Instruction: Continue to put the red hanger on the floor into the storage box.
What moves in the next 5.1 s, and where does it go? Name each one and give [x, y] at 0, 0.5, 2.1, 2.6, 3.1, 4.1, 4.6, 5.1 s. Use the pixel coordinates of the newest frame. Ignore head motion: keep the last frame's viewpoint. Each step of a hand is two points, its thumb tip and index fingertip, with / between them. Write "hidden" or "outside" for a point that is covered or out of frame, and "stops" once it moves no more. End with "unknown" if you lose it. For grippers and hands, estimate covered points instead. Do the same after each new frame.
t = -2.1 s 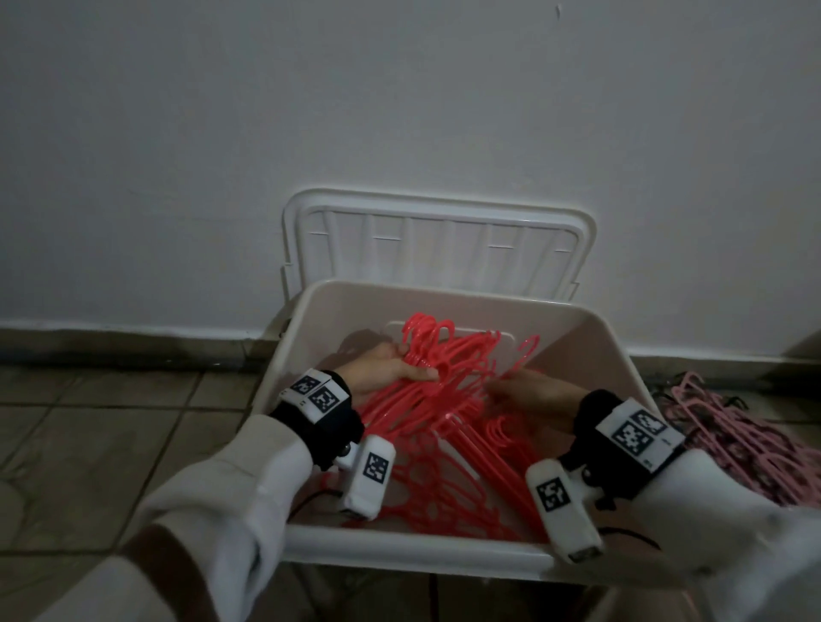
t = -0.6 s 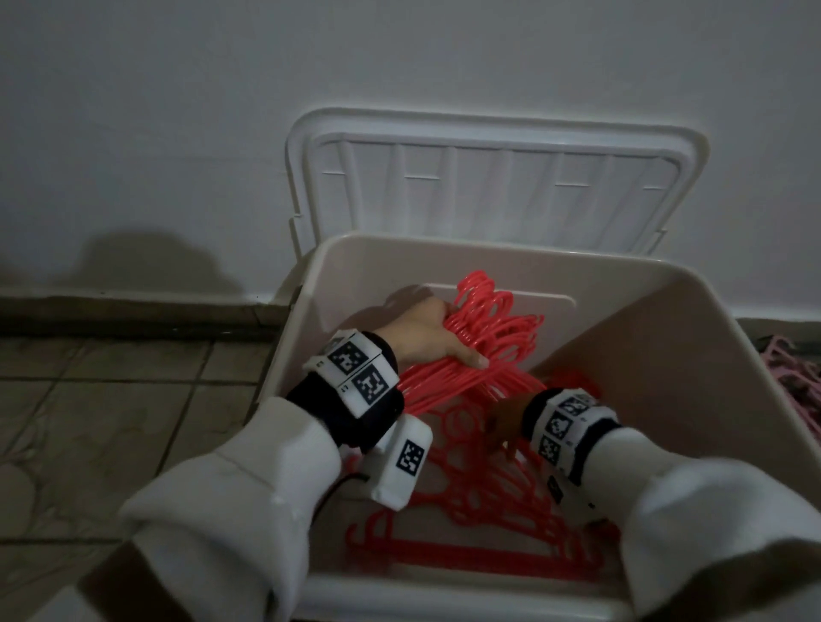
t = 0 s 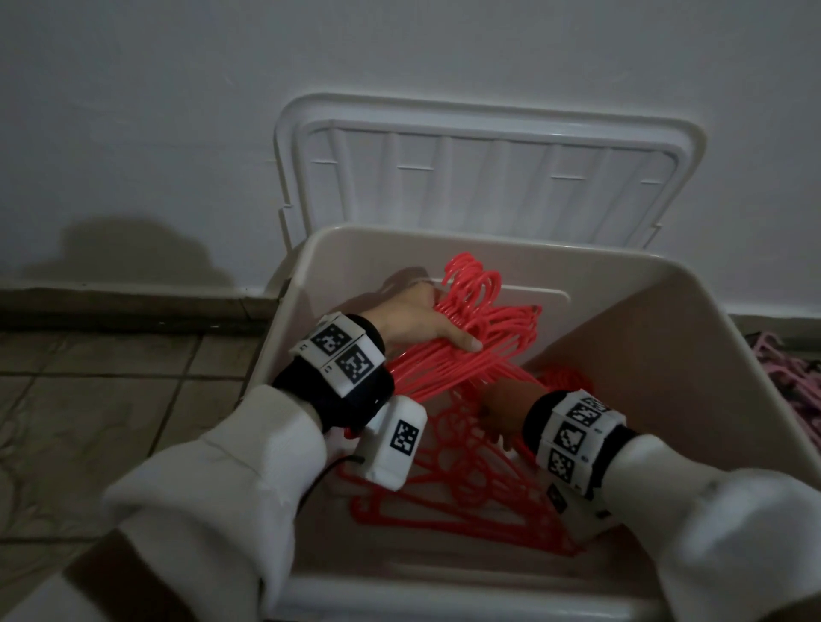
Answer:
aligned stack of red hangers: [458, 344] [449, 341] [449, 348] [447, 348] [447, 349] [436, 343] [439, 346] [441, 350]
red plastic hanger: [468, 472] [474, 462] [476, 349] hidden hidden hidden hidden hidden
red plastic hanger: hidden [466, 521] [466, 521] [466, 521] [456, 481] [511, 414] [590, 407] [631, 419]
left hand: [479, 352]/[475, 327] [479, 345]/[472, 326] [483, 360]/[476, 330] [473, 356]/[460, 329] [466, 351]/[463, 331] [466, 345]/[457, 321] [463, 345]/[459, 328] [467, 350]/[460, 329]
right hand: [479, 410]/[471, 399] [500, 382]/[506, 394] [491, 284]/[488, 288] [482, 453]/[486, 444] [463, 444]/[457, 436] [535, 367]/[539, 377] [575, 347]/[553, 319] [630, 365]/[617, 375]

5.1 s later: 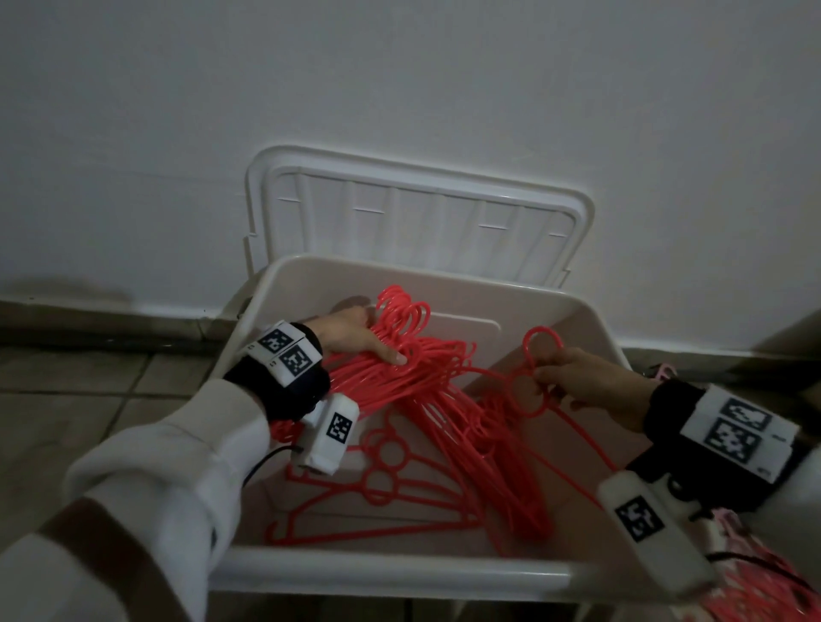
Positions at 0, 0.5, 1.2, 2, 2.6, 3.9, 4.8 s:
red plastic hanger: [526, 413] [504, 410] [410, 371] hidden hidden hidden hidden
red plastic hanger with ring: [377, 500] [377, 500] [377, 500] [377, 500] [376, 493] [418, 488] [475, 427]
right hand: [538, 378]/[526, 386] [507, 375]/[494, 360] [408, 354]/[425, 344] [376, 462]/[377, 438] [378, 467]/[381, 438] [430, 467]/[411, 442] [481, 387]/[463, 365]

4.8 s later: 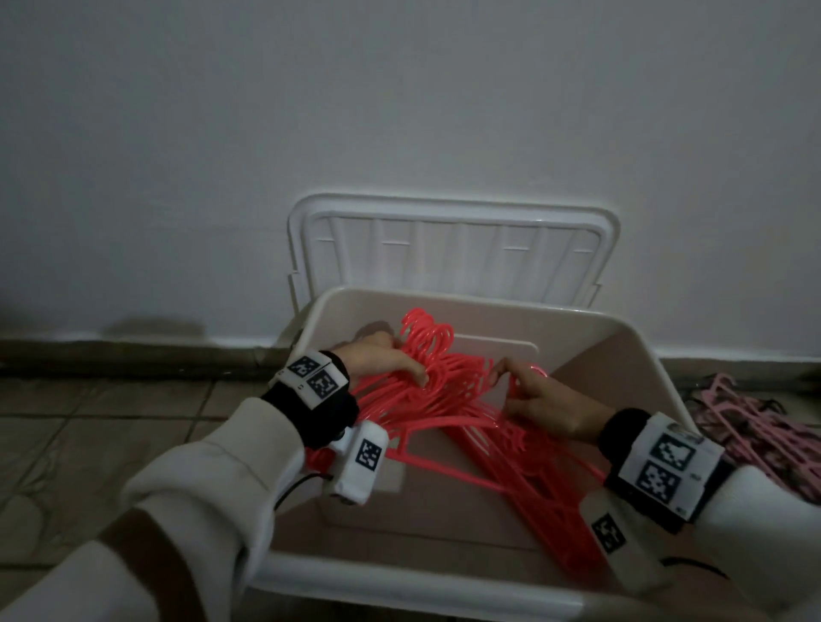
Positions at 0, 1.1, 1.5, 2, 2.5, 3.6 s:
aligned stack of red hangers: [410, 387] [390, 396] [388, 397] [382, 399] [409, 409] [417, 401]
red plastic hanger with ring: [494, 449] [535, 430] [518, 464] [528, 517] [535, 443] [469, 395]
left hand: [435, 387]/[422, 374] [415, 387]/[402, 373] [418, 386]/[401, 373] [411, 381]/[394, 367] [437, 396]/[416, 382] [437, 404]/[439, 383]
right hand: [511, 407]/[492, 385] [549, 410]/[551, 447] [524, 430]/[565, 444] [527, 469]/[563, 442] [522, 420]/[521, 400] [486, 400]/[492, 390]

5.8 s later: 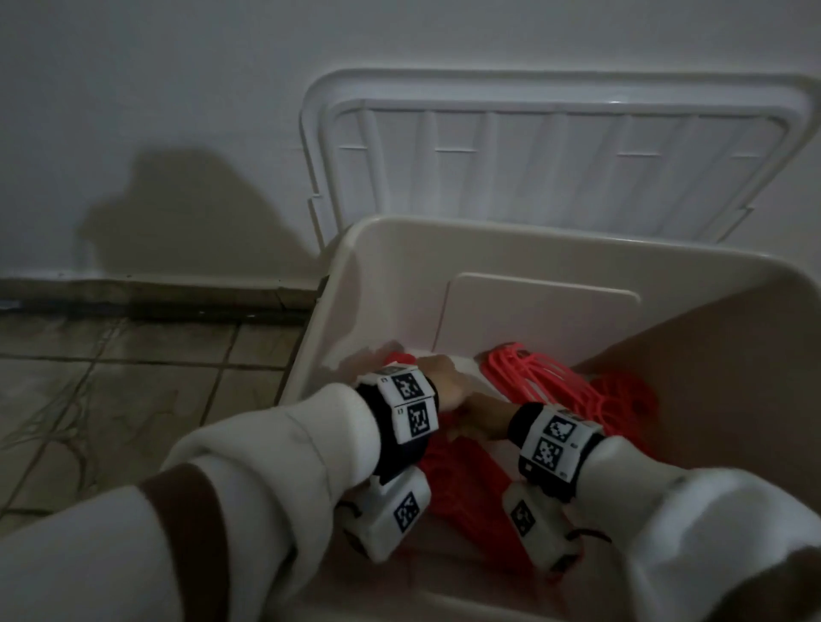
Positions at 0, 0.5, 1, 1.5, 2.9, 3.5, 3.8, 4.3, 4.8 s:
aligned stack of red hangers: [459, 477] [472, 503] [487, 535] stops
right hand: [455, 424]/[453, 413] [516, 412]/[506, 391] [518, 408]/[509, 382] outside outside outside outside outside outside

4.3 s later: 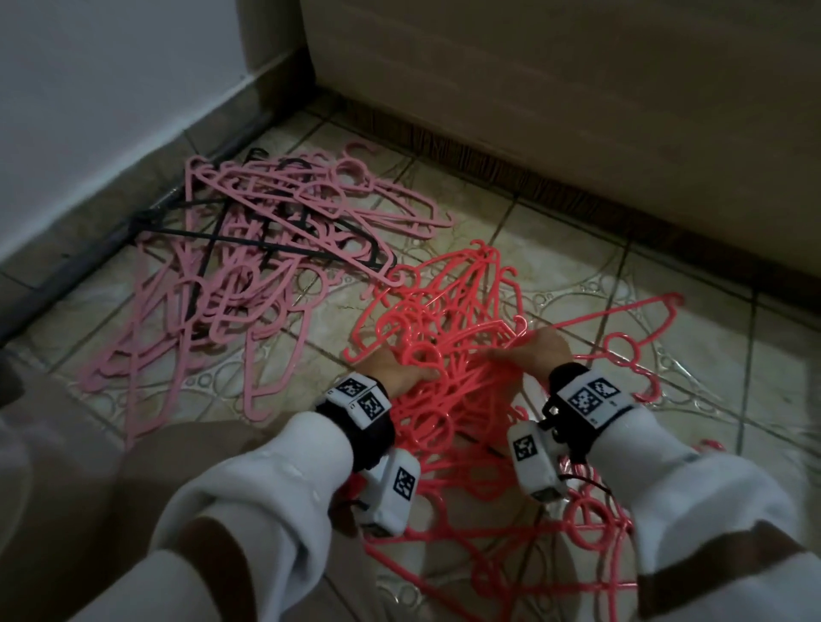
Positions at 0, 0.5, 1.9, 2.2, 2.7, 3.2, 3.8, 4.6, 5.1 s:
tangled bunch of red hangers: [452, 362] [453, 342] hidden hidden outside outside outside outside outside
left hand: [447, 370]/[397, 352] [444, 350]/[422, 351] unknown
right hand: [476, 351]/[507, 354] [491, 310]/[530, 283] unknown

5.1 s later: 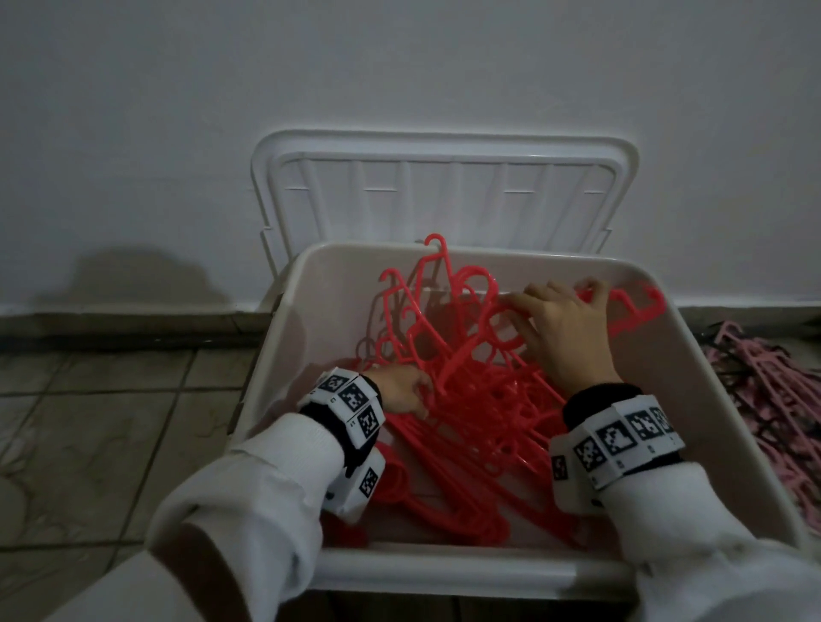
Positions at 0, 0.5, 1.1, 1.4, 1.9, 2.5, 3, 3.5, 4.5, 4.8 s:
pair of red hangers: [520, 333] [528, 311] [534, 308] [525, 312] [538, 295] [541, 289] [533, 298] [516, 332] [530, 322] [524, 323]
red plastic hanger: hidden hidden hidden hidden [459, 417] [471, 417] [470, 361] [474, 329] hidden hidden
left hand: [427, 412]/[430, 394] [405, 346]/[405, 324] [442, 439]/[448, 398] [426, 436]/[447, 389] [448, 388]/[464, 386] [433, 395]/[458, 397] [421, 330]/[442, 317] [411, 324]/[438, 311] [421, 462]/[442, 439] [403, 463]/[430, 446]
right hand: [509, 307]/[504, 305] [551, 286]/[556, 280] [556, 274]/[565, 284] [544, 278]/[551, 284] [564, 264]/[568, 268] [567, 258]/[554, 267] [551, 272]/[540, 286] [520, 296]/[519, 300] [552, 293]/[553, 290] [543, 292]/[545, 292]

